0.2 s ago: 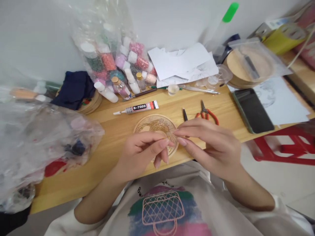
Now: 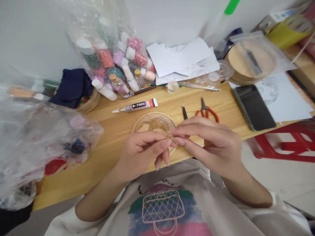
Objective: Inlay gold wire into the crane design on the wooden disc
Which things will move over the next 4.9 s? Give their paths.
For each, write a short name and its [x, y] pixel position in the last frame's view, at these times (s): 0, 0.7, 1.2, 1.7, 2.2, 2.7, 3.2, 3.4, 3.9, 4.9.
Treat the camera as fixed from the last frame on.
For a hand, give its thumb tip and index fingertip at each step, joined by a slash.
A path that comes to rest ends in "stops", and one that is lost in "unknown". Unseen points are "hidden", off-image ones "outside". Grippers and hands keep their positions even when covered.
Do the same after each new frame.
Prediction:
thin gold wire: [171, 138] [179, 141] [184, 142] [184, 144] [184, 143] [184, 142] [186, 141] [186, 139] [185, 142] [190, 150]
left hand: [176, 141]/[176, 153] [187, 143]/[183, 155] [190, 145]/[191, 155] [186, 147]/[190, 159] [181, 144]/[184, 163] [180, 144]/[183, 158] [181, 144]/[186, 155] [180, 142]/[185, 149] [180, 147]/[185, 147] [184, 150]/[190, 162]
right hand: [176, 140]/[171, 137] [185, 142]/[178, 142] [191, 144]/[185, 142] [190, 145]/[186, 147] [189, 144]/[185, 142] [188, 145]/[184, 140] [189, 144]/[188, 138] [191, 141]/[191, 138] [183, 145]/[189, 142] [192, 151]/[195, 153]

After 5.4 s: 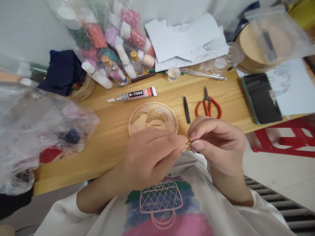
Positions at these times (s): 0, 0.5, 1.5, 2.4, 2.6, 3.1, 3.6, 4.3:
thin gold wire: [188, 142] [189, 144] [191, 147] [191, 148] [190, 146] [189, 144] [189, 146] [189, 141]
left hand: [181, 143]/[188, 149] [181, 145]/[188, 147] [182, 147]/[187, 149] [185, 146]/[187, 158] [184, 145]/[186, 154] [183, 144]/[185, 146] [184, 146]/[180, 151] [182, 143]/[181, 144]
right hand: [187, 142]/[192, 142] [187, 138]/[192, 143] [190, 143]/[192, 146] [199, 148]/[195, 149] [198, 147]/[193, 145] [190, 144]/[194, 139] [186, 144]/[194, 144] [189, 135]/[192, 143]

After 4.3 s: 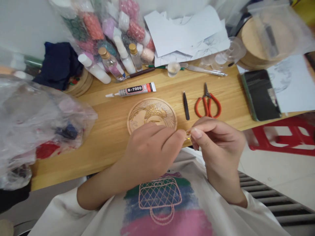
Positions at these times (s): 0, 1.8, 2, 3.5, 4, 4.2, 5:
thin gold wire: [188, 136] hidden hidden [183, 86] [195, 103] [195, 99] [195, 107]
black tweezers: [186, 106] [186, 106] [186, 106] [195, 99] [197, 110] [197, 108] [197, 111]
left hand: [181, 137]/[180, 139] [66, 90]/[77, 93] [66, 93]/[77, 97] [180, 82]/[171, 117] [187, 81]/[174, 126] [188, 78]/[172, 126] [191, 96]/[173, 127]

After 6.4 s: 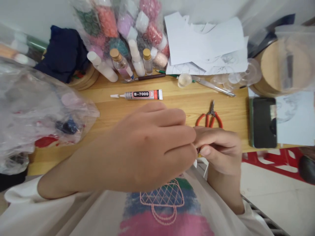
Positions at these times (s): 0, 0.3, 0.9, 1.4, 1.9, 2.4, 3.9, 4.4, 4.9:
thin gold wire: [199, 155] [199, 155] [200, 155] [192, 157] [190, 128] [188, 132] [191, 141] stops
black tweezers: [198, 150] [199, 150] [199, 150] [215, 154] [203, 132] [197, 134] [200, 142] stops
left hand: [197, 147]/[176, 163] [195, 144]/[175, 162] [195, 146]/[173, 166] [192, 145]/[178, 162] [193, 132]/[196, 144] [188, 134]/[192, 147] [195, 147]/[188, 170] [198, 148]/[192, 169] [194, 146]/[192, 163]
right hand: [198, 150]/[190, 148] [199, 150]/[192, 148] [200, 148]/[193, 150] [216, 152]/[203, 155] [196, 137]/[202, 126] [192, 138]/[193, 131] [195, 145]/[192, 140] [199, 147]/[191, 141] [199, 146]/[193, 140]

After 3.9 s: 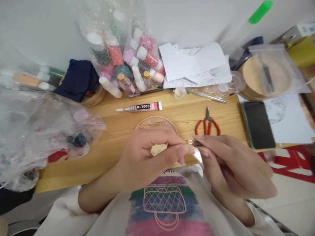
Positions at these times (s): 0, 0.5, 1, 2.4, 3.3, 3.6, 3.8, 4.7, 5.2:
thin gold wire: [188, 142] [189, 144] [188, 144] [184, 142] [187, 146] [187, 146] [187, 148] [176, 143] [176, 144]
black tweezers: [197, 144] [198, 145] [197, 146] [193, 145] [194, 147] [194, 148] [197, 151] [184, 145] [184, 146]
left hand: [192, 146]/[188, 166] [195, 147]/[191, 165] [191, 146]/[191, 160] [191, 147]/[186, 163] [189, 150]/[190, 162] [188, 151]/[189, 164] [188, 150]/[190, 164] [178, 149]/[178, 160] [177, 149]/[178, 162]
right hand: [194, 147]/[190, 142] [198, 148]/[189, 143] [197, 148]/[191, 142] [195, 147]/[190, 143] [199, 148]/[191, 145] [199, 148]/[191, 146] [199, 148]/[193, 147] [186, 147]/[180, 142] [189, 147]/[182, 145]

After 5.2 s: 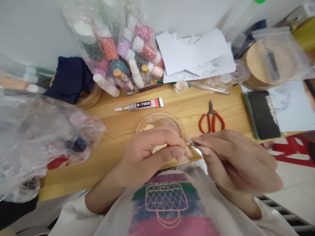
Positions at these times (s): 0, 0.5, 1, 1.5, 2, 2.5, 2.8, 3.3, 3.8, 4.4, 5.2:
black tweezers: [194, 144] [195, 141] [198, 101] [194, 102] [191, 102] [188, 102] stops
B-7000 glue tube: [144, 104] [144, 104] [144, 104] [144, 104] [147, 108] [181, 139] [194, 142] [200, 107] [193, 108] [191, 110] [191, 111]
small white glue cap: [119, 109] [119, 109] [119, 109] [119, 109] [125, 112] [151, 142] [157, 146] [143, 127] stops
left hand: [189, 149]/[191, 163] [190, 154]/[190, 166] [146, 122]/[149, 128] [132, 119]/[137, 121] [131, 119]/[136, 120] [156, 146]/[161, 145] [162, 152]/[162, 152] [150, 132]/[154, 133] stops
right hand: [200, 145]/[193, 144] [198, 143]/[193, 142] [196, 100]/[192, 101] [175, 104]/[173, 101] [151, 112]/[149, 107] [187, 138]/[181, 128] [194, 135]/[184, 136] [190, 97]/[193, 108] [182, 102]/[183, 113] [179, 104]/[179, 115] [177, 105]/[179, 117]

